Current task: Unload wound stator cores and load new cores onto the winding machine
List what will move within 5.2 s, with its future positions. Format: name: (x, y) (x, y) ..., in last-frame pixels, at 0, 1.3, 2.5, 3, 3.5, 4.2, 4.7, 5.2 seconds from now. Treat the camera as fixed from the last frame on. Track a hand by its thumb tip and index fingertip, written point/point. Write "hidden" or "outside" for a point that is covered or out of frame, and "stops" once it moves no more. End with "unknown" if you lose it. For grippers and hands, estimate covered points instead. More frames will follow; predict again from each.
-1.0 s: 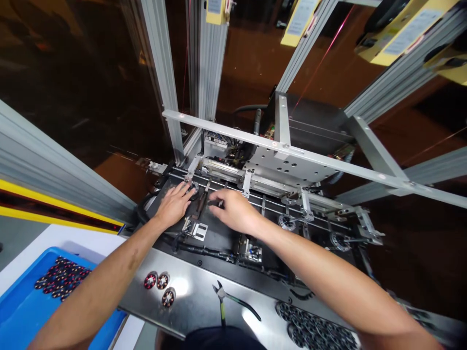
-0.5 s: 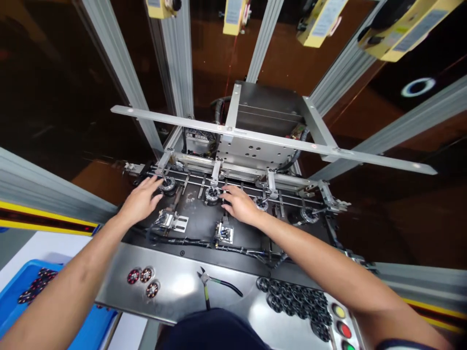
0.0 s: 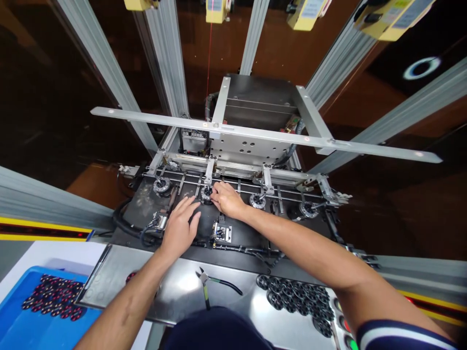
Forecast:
left hand: (198, 214)/(200, 205) (202, 208)/(212, 195) (272, 238)/(274, 228) (264, 223)/(264, 210) (264, 220)/(265, 202) (268, 222)/(270, 204) (303, 222)/(319, 208) (301, 221)/(319, 210)
right hand: (211, 199)/(213, 201) (209, 190)/(213, 187) (265, 203)/(265, 199) (273, 205)/(270, 207) (270, 191)/(270, 190) (292, 207)/(293, 205) (324, 213)/(321, 208) (323, 210)/(321, 204)

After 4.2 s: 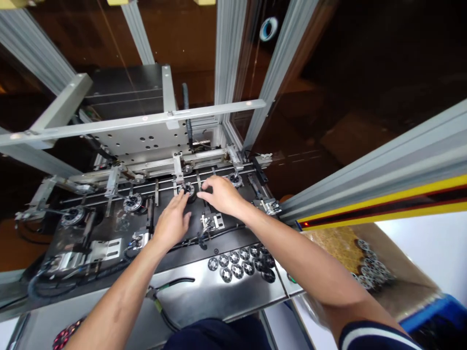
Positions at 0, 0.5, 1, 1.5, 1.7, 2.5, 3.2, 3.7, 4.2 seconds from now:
left hand: (189, 212)/(190, 194) (226, 198)/(236, 180) (225, 198)/(238, 181) (225, 199)/(238, 180) (225, 198)/(237, 180) (224, 198)/(238, 181) (187, 251)/(190, 226) (139, 344)/(140, 344) (145, 329)/(141, 342)
right hand: (202, 190)/(205, 187) (241, 182)/(239, 179) (245, 179)/(243, 174) (242, 181)/(246, 175) (243, 180)/(246, 175) (239, 176)/(244, 173) (305, 267)/(300, 252) (284, 313)/(299, 292) unknown

